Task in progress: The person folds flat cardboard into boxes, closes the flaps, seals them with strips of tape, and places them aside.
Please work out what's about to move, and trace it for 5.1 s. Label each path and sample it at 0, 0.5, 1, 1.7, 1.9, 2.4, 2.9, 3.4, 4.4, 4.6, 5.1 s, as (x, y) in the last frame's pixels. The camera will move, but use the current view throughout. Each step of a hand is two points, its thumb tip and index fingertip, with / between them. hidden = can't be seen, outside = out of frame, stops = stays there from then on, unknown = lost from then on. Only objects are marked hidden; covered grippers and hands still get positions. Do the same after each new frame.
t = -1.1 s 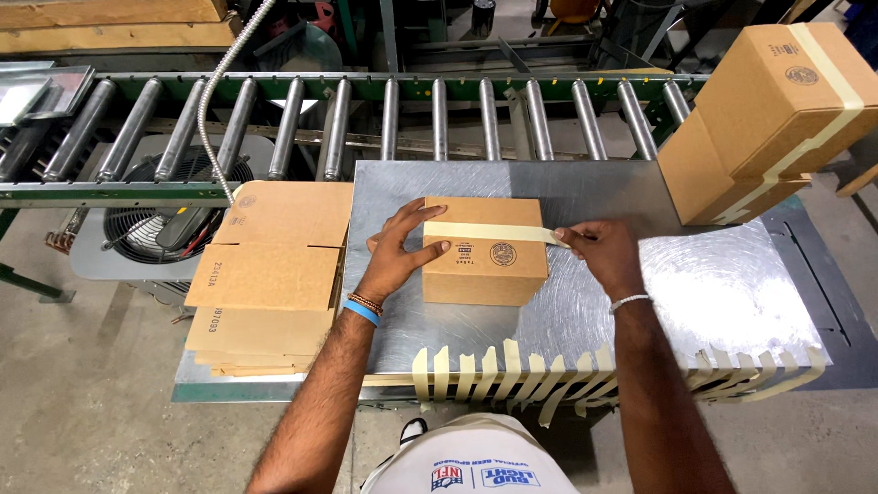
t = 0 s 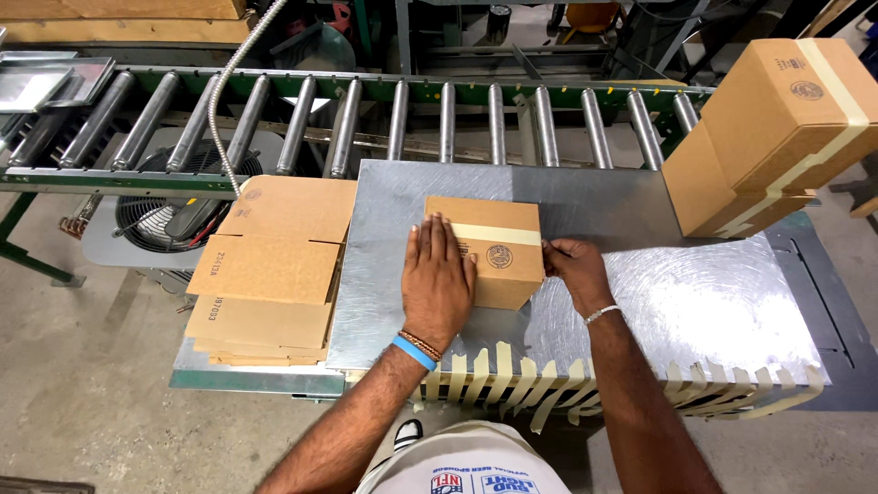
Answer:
small cardboard box: (483, 251) (478, 248) (478, 251) (480, 249) (479, 249) (479, 247) (477, 252) (487, 261) (504, 268) (529, 250) (612, 217)
left hand: (475, 254)/(447, 226) (562, 272)/(533, 229) (512, 246)/(473, 211) (470, 236)/(423, 207) (468, 236)/(423, 207) (473, 237)/(425, 207) (450, 249)/(400, 237) (389, 273)/(410, 250) (450, 255)/(439, 247) (498, 254)/(460, 227) (579, 257)/(578, 262)
right hand: (539, 242)/(538, 253) (535, 244)/(534, 252) (531, 241)/(530, 250) (535, 250)/(542, 249) (569, 244)/(566, 218) (555, 256)/(528, 245) (564, 240)/(539, 240) (601, 279)/(561, 262) (543, 296)/(591, 272) (552, 309)/(618, 251) (589, 274)/(590, 234)

